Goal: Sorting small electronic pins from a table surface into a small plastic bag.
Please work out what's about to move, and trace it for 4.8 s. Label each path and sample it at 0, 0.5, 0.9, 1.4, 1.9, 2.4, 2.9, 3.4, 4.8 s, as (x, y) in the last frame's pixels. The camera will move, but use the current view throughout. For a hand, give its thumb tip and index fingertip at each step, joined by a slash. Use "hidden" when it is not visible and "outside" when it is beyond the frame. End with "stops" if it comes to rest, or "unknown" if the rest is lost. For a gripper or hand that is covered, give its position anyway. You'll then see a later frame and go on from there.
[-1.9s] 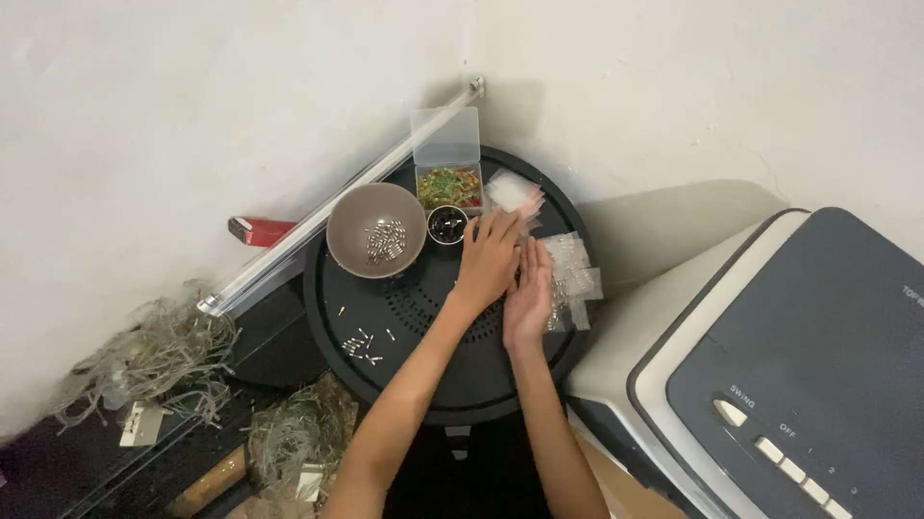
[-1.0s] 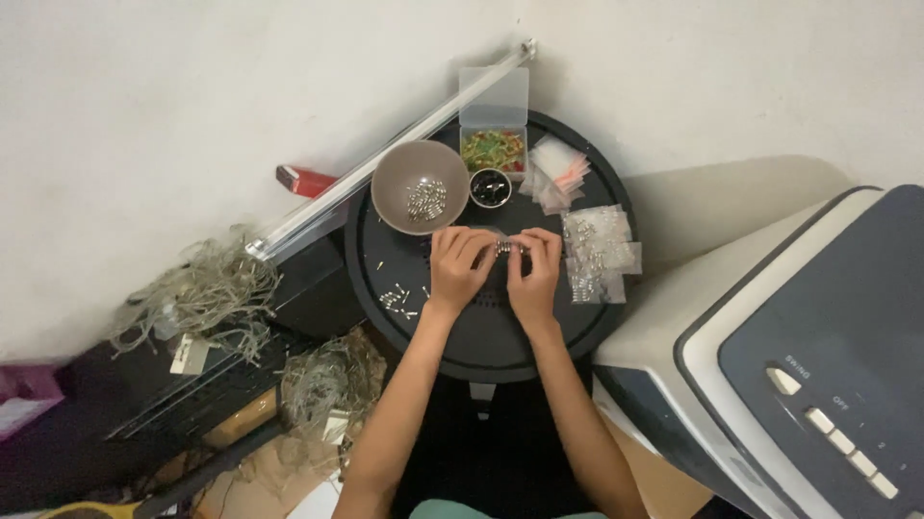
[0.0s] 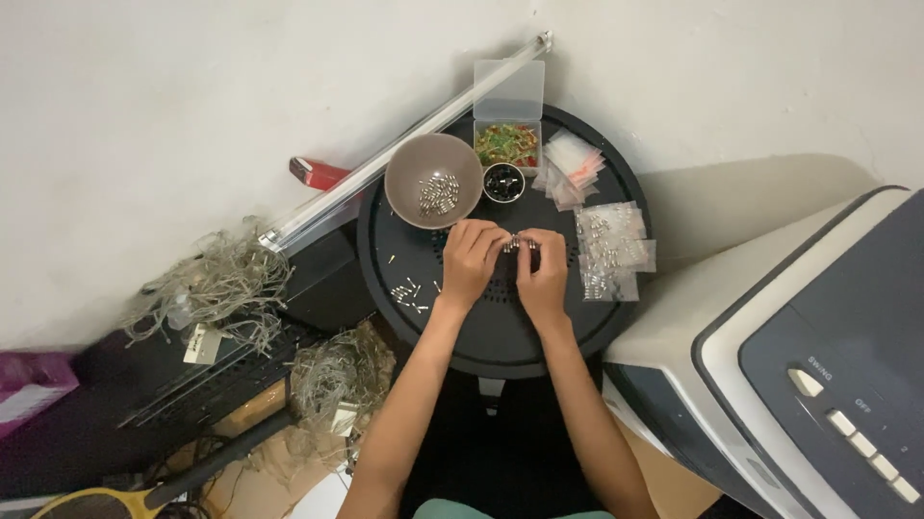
small clear zip bag: (515, 239) (516, 239) (530, 216) (527, 213) (521, 213) (502, 220) (494, 226) (494, 225) (502, 224)
right hand: (524, 239)/(521, 239) (522, 240)/(519, 241) (535, 237)/(536, 242) (519, 239)/(520, 244) (519, 239)/(521, 238) (525, 239)/(523, 247) (521, 241)/(522, 250) (523, 242)/(523, 253) (523, 240)/(520, 258)

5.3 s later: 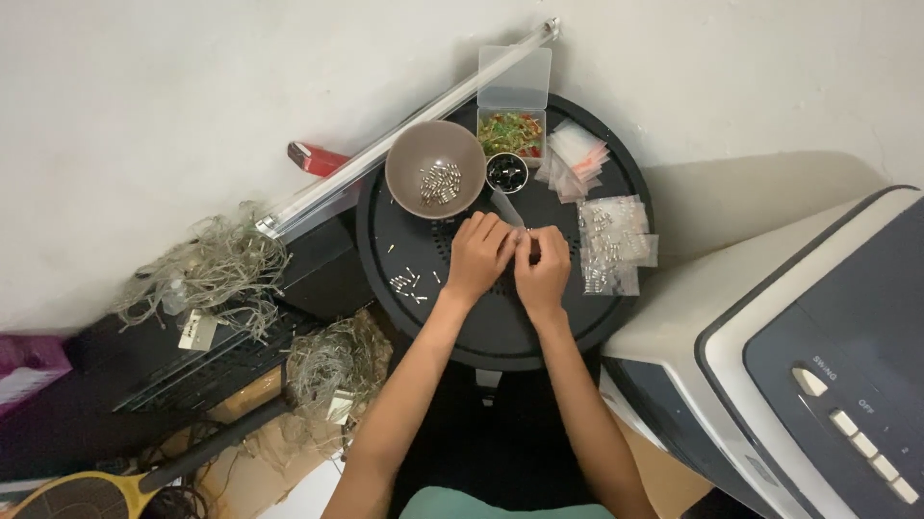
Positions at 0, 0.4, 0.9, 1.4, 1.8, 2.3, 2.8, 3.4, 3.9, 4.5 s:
small clear zip bag: (507, 212) (504, 213) (506, 211) (522, 210) (526, 219) (533, 218) (515, 217) (502, 223) (510, 233) (515, 246)
left hand: (517, 229)/(506, 240) (518, 231)/(510, 238) (521, 233)/(511, 241) (524, 236)/(513, 239) (525, 244)/(514, 252) (520, 240)/(507, 251) (528, 245)/(514, 255) (516, 253)/(526, 218) (541, 274)/(536, 229) (548, 279)/(546, 236)
right hand: (526, 232)/(524, 247) (525, 232)/(522, 228) (523, 230)/(517, 230) (533, 228)/(533, 237) (541, 227)/(544, 232) (540, 234)/(548, 231) (520, 231)/(530, 246) (507, 244)/(523, 264) (517, 242)/(528, 255) (525, 251)/(537, 257)

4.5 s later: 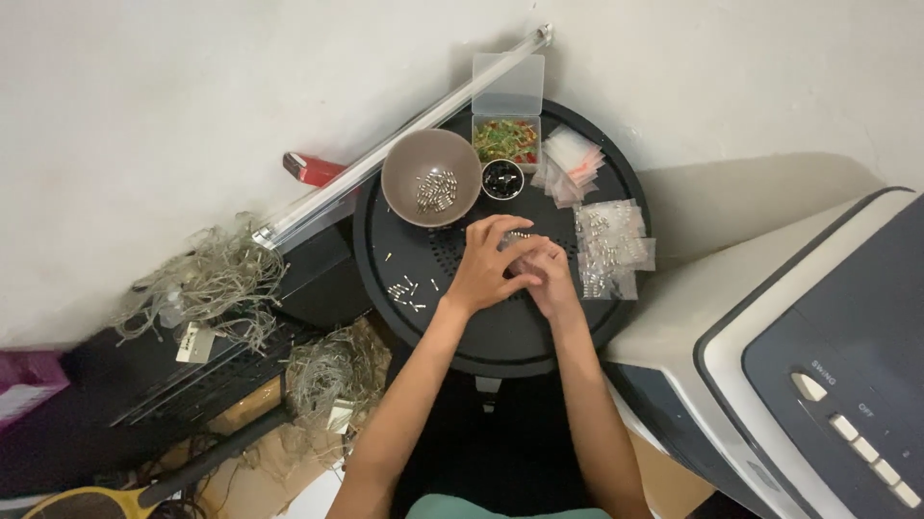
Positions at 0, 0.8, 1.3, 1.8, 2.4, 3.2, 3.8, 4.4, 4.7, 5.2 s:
small clear zip bag: (514, 251) (495, 232) (494, 233) (492, 232) (492, 235) (507, 258) (505, 259) (486, 240) stops
left hand: (548, 284)/(545, 241) (501, 233)/(506, 220) (474, 213)/(511, 222) (469, 210)/(509, 222) (483, 210)/(512, 223) (518, 236)/(536, 256) (513, 240)/(532, 253) (482, 211)/(515, 225) stops
right hand: (524, 256)/(536, 262) (544, 237)/(552, 224) (536, 252)/(534, 229) (537, 247)/(534, 231) (547, 238)/(551, 229) (540, 246)/(529, 242) (539, 250)/(535, 252) (535, 253)/(530, 232) stops

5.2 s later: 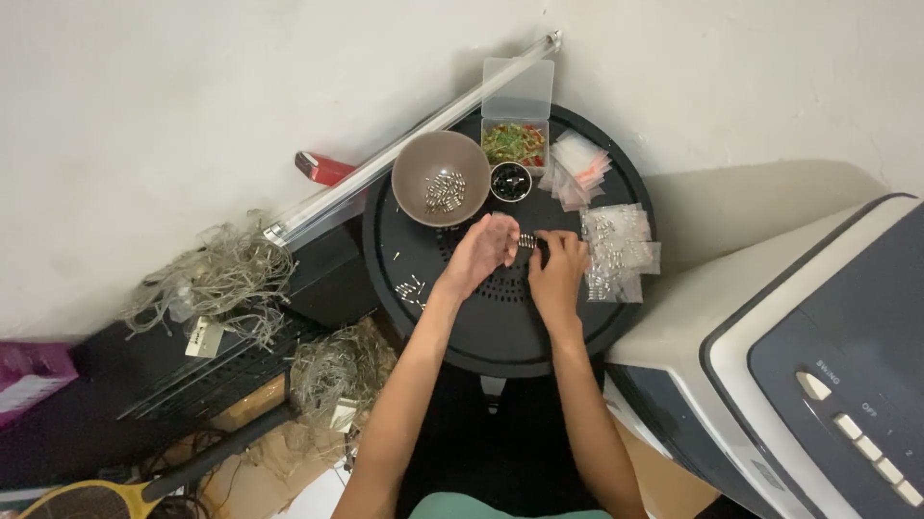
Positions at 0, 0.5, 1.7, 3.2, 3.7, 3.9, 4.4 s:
small clear zip bag: (491, 239) (490, 240) (498, 254) (486, 252) (481, 241) (470, 236) (475, 234)
left hand: (489, 212)/(520, 226) (490, 211)/(519, 225) (491, 224)/(534, 242) (457, 249)/(500, 239) (453, 231)/(500, 229) (446, 217)/(494, 216) (452, 210)/(497, 210)
right hand: (538, 251)/(536, 237) (541, 249)/(542, 242) (561, 233)/(544, 235) (511, 256)/(508, 244) (526, 240)/(518, 235) (539, 240)/(537, 232) (534, 245)/(532, 234)

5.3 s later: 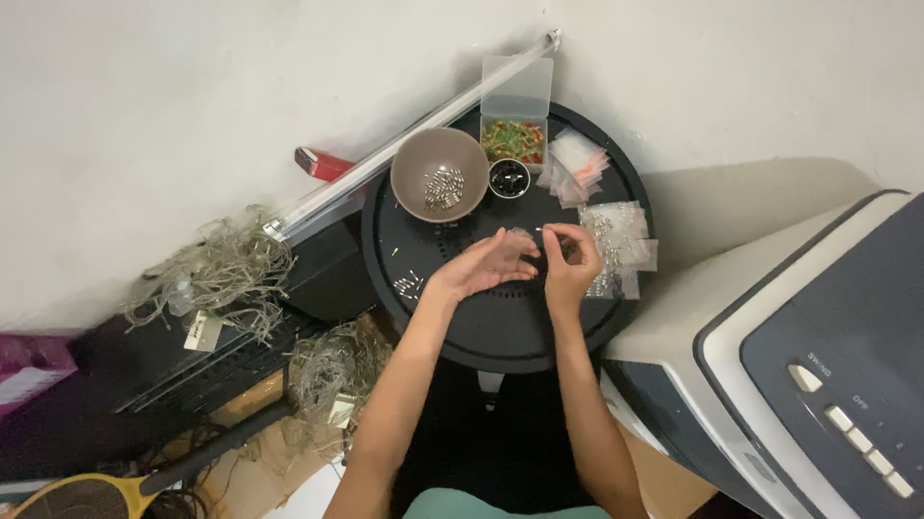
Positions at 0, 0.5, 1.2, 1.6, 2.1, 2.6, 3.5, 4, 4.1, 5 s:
small clear zip bag: (505, 252) (505, 252) (484, 239) (485, 238) (487, 237) (499, 249) (473, 246) (499, 256) (489, 250) (481, 236)
small metal pin: hidden hidden (525, 236) (525, 236) (526, 238) (542, 226) hidden hidden hidden hidden
left hand: (501, 229)/(533, 246) (495, 224)/(535, 245) (463, 210)/(504, 221) (467, 209)/(505, 222) (470, 208)/(508, 221) (491, 219)/(528, 241) (448, 223)/(491, 229) (489, 231)/(530, 241) (469, 227)/(514, 234) (460, 213)/(500, 217)
right hand: (544, 228)/(550, 229) (554, 232)/(542, 234) (529, 242)/(528, 231) (531, 240)/(530, 232) (527, 243)/(530, 237) (549, 224)/(552, 221) (541, 237)/(534, 238) (543, 239)/(536, 240) (543, 240)/(536, 240) (522, 243)/(521, 232)

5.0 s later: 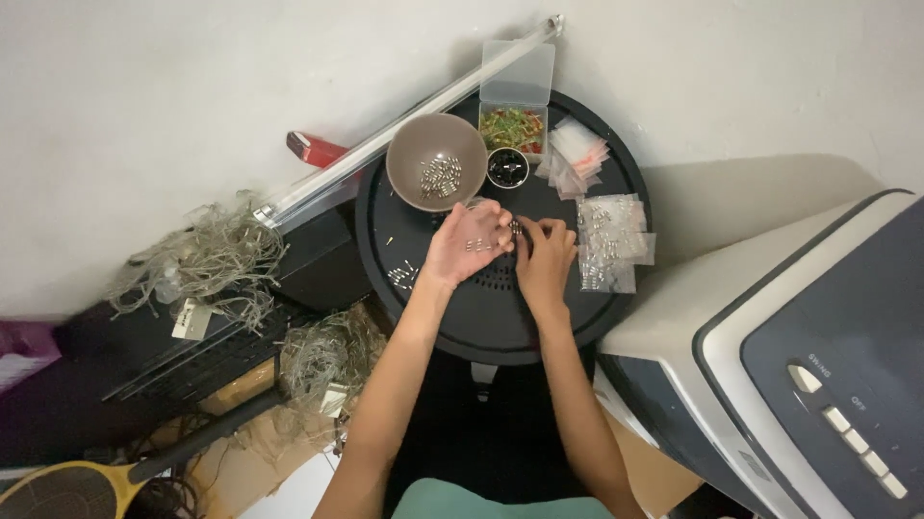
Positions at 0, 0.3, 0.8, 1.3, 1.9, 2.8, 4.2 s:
small clear zip bag: (479, 228) (480, 227) (483, 227) (483, 227) (498, 243) (464, 225) (479, 225)
left hand: (458, 204)/(499, 209) (461, 202)/(501, 209) (465, 201)/(505, 210) (465, 201)/(504, 208) (493, 219)/(526, 230) (430, 213)/(476, 202) (463, 195)/(499, 202)
right hand: (521, 236)/(519, 224) (524, 238)/(526, 228) (529, 245)/(527, 236) (529, 238)/(529, 234) (524, 224)/(526, 219) (540, 218)/(529, 214) (524, 242)/(523, 225)

